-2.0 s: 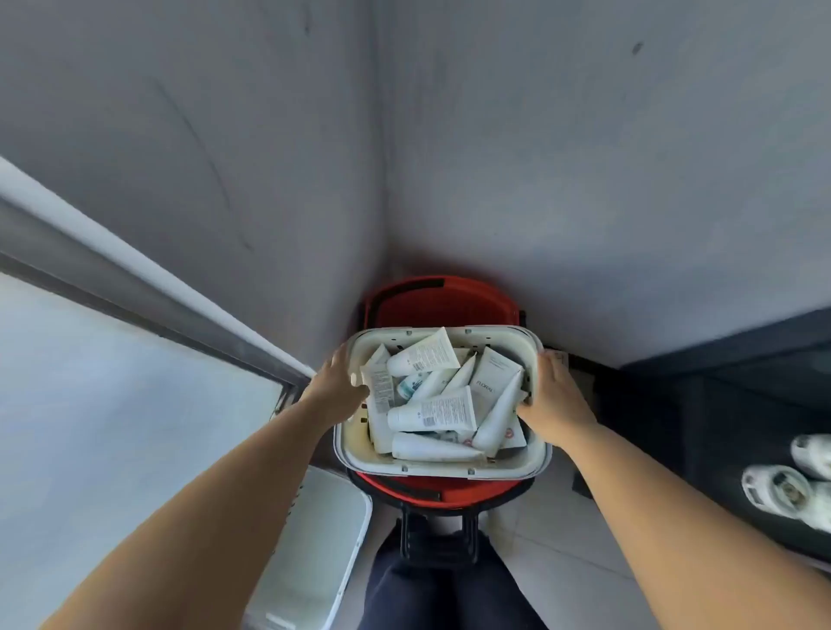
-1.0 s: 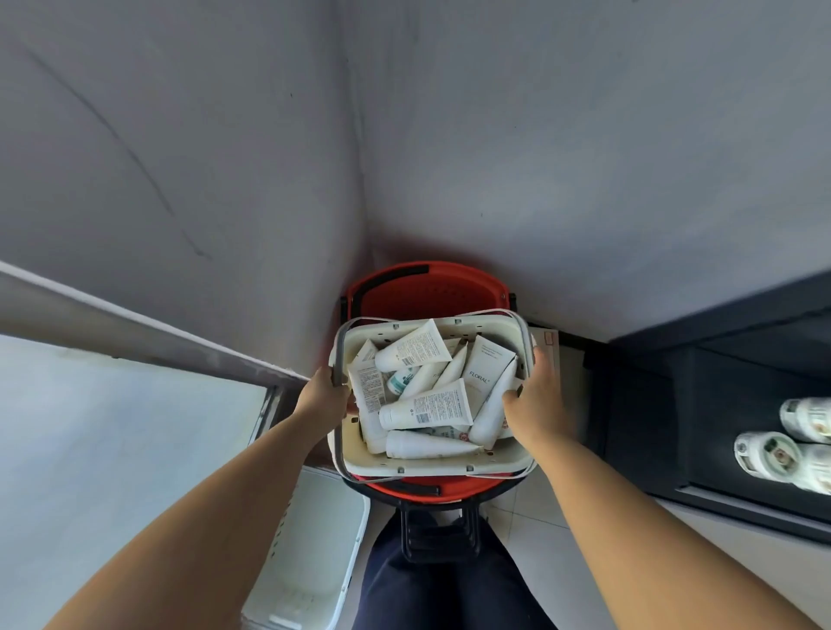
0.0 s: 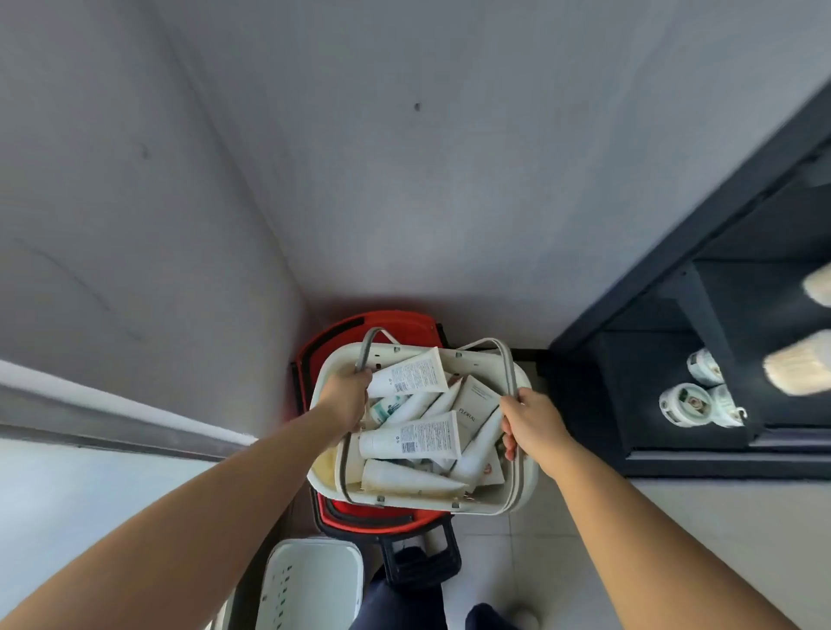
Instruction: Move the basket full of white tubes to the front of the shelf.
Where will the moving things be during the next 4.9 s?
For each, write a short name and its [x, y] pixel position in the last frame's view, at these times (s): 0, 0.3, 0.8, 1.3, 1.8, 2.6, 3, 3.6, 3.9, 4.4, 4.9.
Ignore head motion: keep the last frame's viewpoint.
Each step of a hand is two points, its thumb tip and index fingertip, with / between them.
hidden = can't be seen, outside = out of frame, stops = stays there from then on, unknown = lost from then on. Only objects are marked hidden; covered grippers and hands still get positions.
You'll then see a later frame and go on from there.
white plastic basket with gray handles: [423, 429] [507, 457] outside outside outside outside outside outside outside outside hidden
white FLORAL tube: [409, 377] [491, 395] [779, 586] outside outside outside outside outside outside hidden hidden
white FLORAL tube: [412, 439] [488, 465] outside outside outside outside outside outside outside outside outside
white FLORAL tube: [409, 409] [485, 430] [753, 616] outside outside outside outside outside outside outside outside
white FLORAL tube: [443, 401] [524, 427] outside outside outside outside outside outside outside outside hidden
white FLORAL tube: [473, 409] [555, 440] outside outside outside outside outside outside outside outside hidden
white FLORAL tube: [478, 448] [560, 480] outside outside outside outside outside outside outside outside outside
white FLORAL tube: [412, 481] [486, 513] outside outside outside outside outside outside outside outside outside
left hand: [367, 372]/[372, 386] [447, 386]/[459, 395] [714, 538]/[730, 561] outside outside outside outside outside outside outside outside
right hand: [505, 402]/[504, 418] [607, 434]/[606, 450] outside outside outside outside outside unknown

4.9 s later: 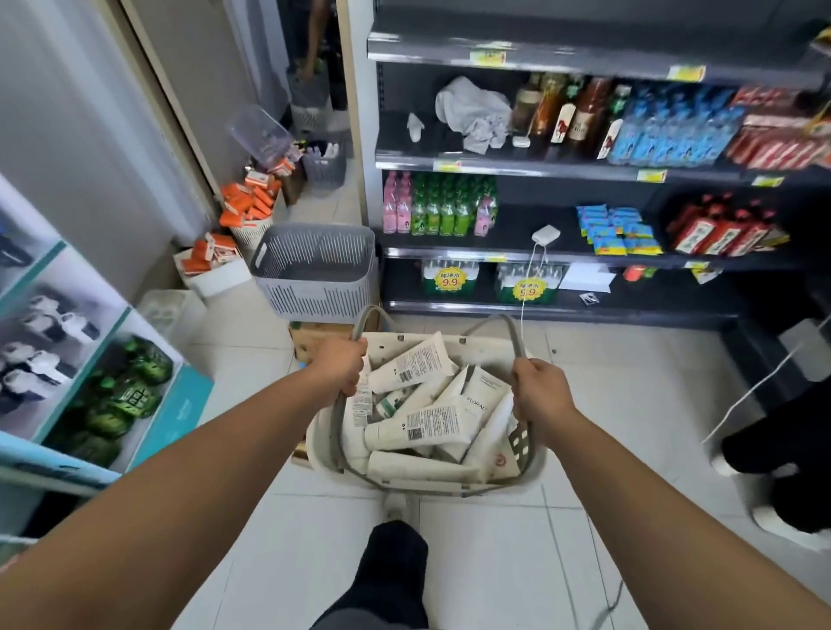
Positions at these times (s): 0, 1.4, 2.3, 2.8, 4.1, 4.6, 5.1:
white plastic basket with gray handles: [426, 413] [400, 175] [328, 157] [319, 158] [308, 176] [308, 187] [312, 189]
white FLORAL tube: [412, 365] [376, 163] [296, 155] [288, 164] [276, 183] stops
white FLORAL tube: [417, 426] [397, 195] [328, 176] [322, 178] [313, 195] [313, 205] [313, 205]
white FLORAL tube: [423, 395] [392, 172] [315, 157] [307, 161] [296, 181] stops
white FLORAL tube: [452, 388] [404, 162] [322, 145] [309, 147] [297, 165] stops
white FLORAL tube: [479, 400] [420, 167] [336, 144] [319, 143] [306, 159] [307, 171] [307, 171]
white FLORAL tube: [490, 436] [436, 172] [353, 138] [337, 132] [324, 146] stops
white FLORAL tube: [419, 468] [409, 213] [348, 184] [343, 182] [335, 198] [336, 209] [336, 209]
left hand: [361, 349]/[365, 348] [339, 182]/[342, 175] [270, 175]/[278, 171] [266, 182]/[275, 180] [259, 222]/[244, 231] [272, 224]/[254, 239] [256, 205]/[231, 209]
right hand: [521, 372]/[520, 382] [427, 146]/[433, 150] [334, 131]/[343, 133] [312, 136]/[322, 137] [307, 147]/[313, 147] [319, 162]/[314, 157] [316, 164]/[305, 160]

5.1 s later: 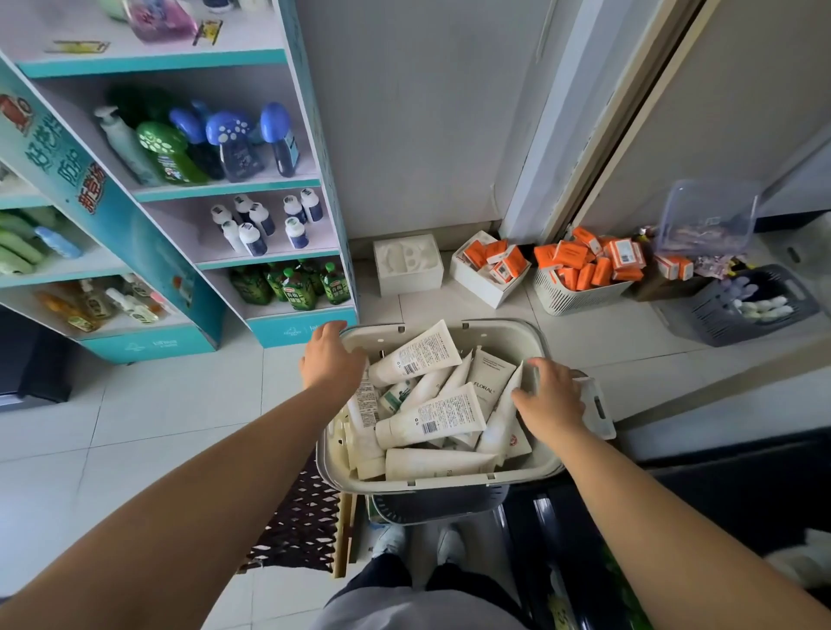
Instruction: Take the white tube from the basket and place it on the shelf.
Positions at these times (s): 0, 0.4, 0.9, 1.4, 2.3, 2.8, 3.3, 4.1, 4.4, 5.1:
white FLORAL tube: [415, 356] [415, 356] [426, 349] [423, 359] [491, 337] [765, 359] outside outside outside outside
white FLORAL tube: [431, 418] [431, 418] [432, 417] [425, 425] [550, 370] outside hidden outside outside outside
left hand: [357, 350]/[342, 321] [409, 371]/[415, 334] [412, 376]/[418, 332] [422, 376]/[413, 338] [518, 314]/[525, 332] outside unknown
right hand: [516, 390]/[527, 364] [489, 405]/[495, 363] [479, 431]/[463, 386] [465, 417]/[464, 407] [599, 316]/[593, 321] outside unknown

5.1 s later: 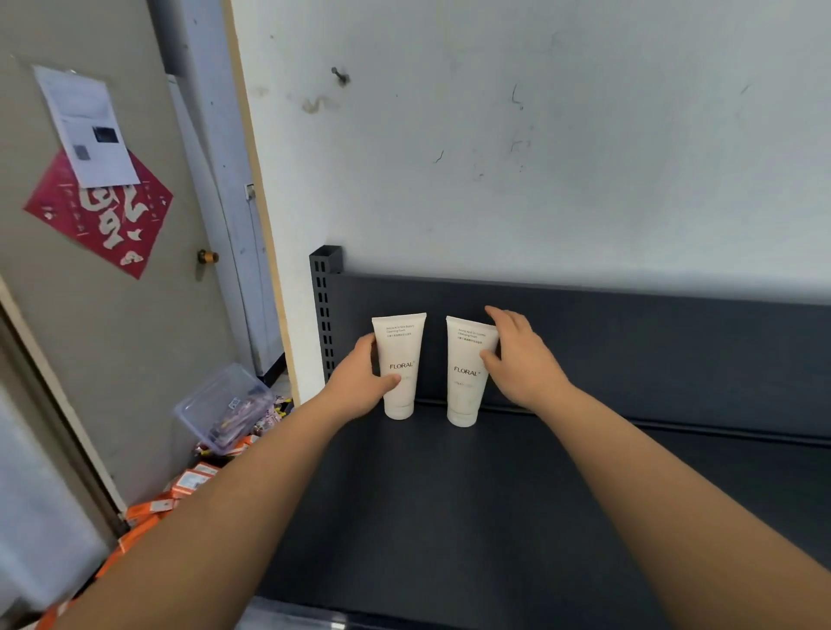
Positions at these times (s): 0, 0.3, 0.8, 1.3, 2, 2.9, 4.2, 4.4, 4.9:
white FLORAL tube: [467, 370] [472, 348] stops
white FLORAL tube: outside outside outside outside outside outside outside [251, 529] [397, 450]
white FLORAL tube: outside outside outside outside outside outside [146, 622] [336, 525] [459, 462]
left hand: [398, 376]/[380, 335] [368, 417]/[349, 356] [238, 612]/[209, 527] outside outside outside [59, 511]/[56, 479] [241, 432]/[242, 408] [388, 393]/[393, 380]
right hand: [486, 347]/[488, 305] [493, 375]/[481, 333] [355, 525]/[331, 456] outside outside outside [192, 472]/[154, 466] [347, 409]/[326, 397] [469, 403]/[458, 390]

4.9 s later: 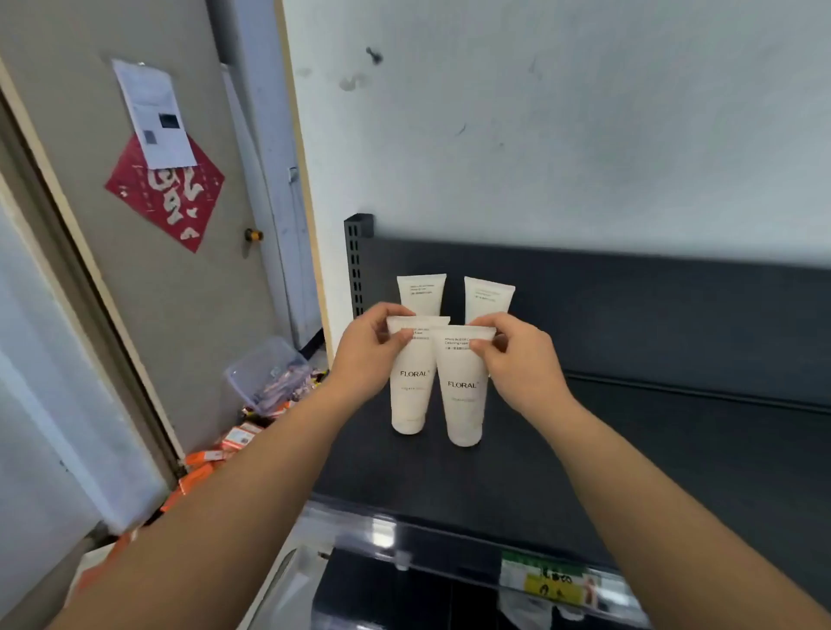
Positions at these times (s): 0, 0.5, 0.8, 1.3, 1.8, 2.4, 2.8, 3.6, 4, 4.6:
white FLORAL tube: [413, 374] [419, 341] [422, 342] [417, 320] stops
white FLORAL tube: [464, 384] [472, 349] [474, 350] [473, 329] stops
left hand: [408, 330]/[413, 318] [410, 304]/[408, 291] [415, 309]/[411, 288] [371, 371]/[347, 315] [151, 576]/[93, 494] outside outside outside outside outside
right hand: [476, 339]/[467, 329] [486, 314]/[491, 297] [483, 327]/[486, 298] [467, 336]/[458, 292] [301, 470]/[279, 405] outside/[17, 603] outside outside outside outside

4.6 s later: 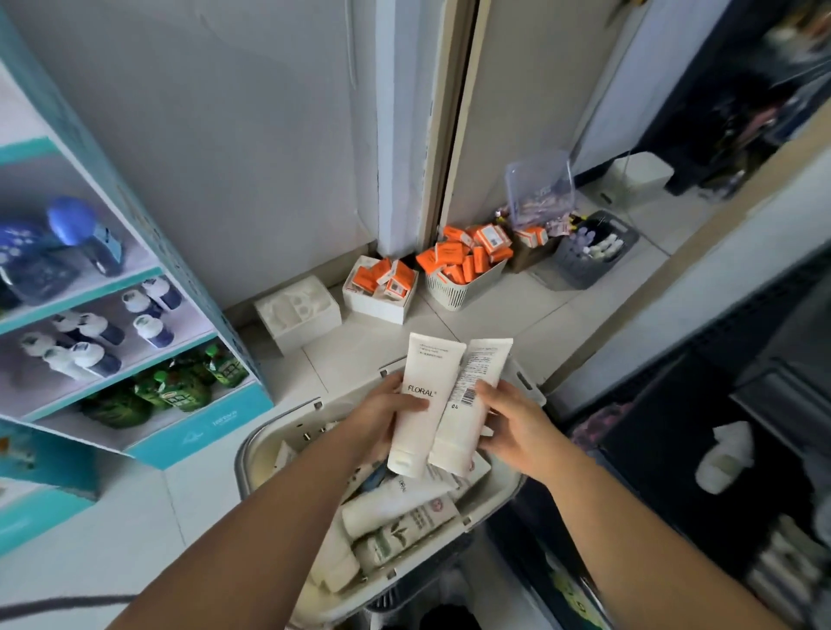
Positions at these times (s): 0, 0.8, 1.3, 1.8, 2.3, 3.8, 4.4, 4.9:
white FLORAL tube: [421, 403] outside outside outside outside hidden hidden hidden
white FLORAL tube: [467, 405] outside outside outside outside hidden hidden hidden
white FLORAL tube: [396, 500] [396, 500] [396, 500] [396, 500] [396, 500] [396, 500] [404, 479] [401, 468]
white tube with red logo and green print: hidden hidden hidden hidden hidden [450, 429] [450, 429] [435, 462]
left hand: [430, 413]/[435, 378] outside outside outside outside [344, 458]/[346, 394] [392, 482]/[392, 446] [412, 493]/[391, 447]
right hand: [467, 387]/[461, 381] outside outside outside outside [475, 425]/[471, 362] [452, 475]/[453, 451] [444, 466]/[439, 449]

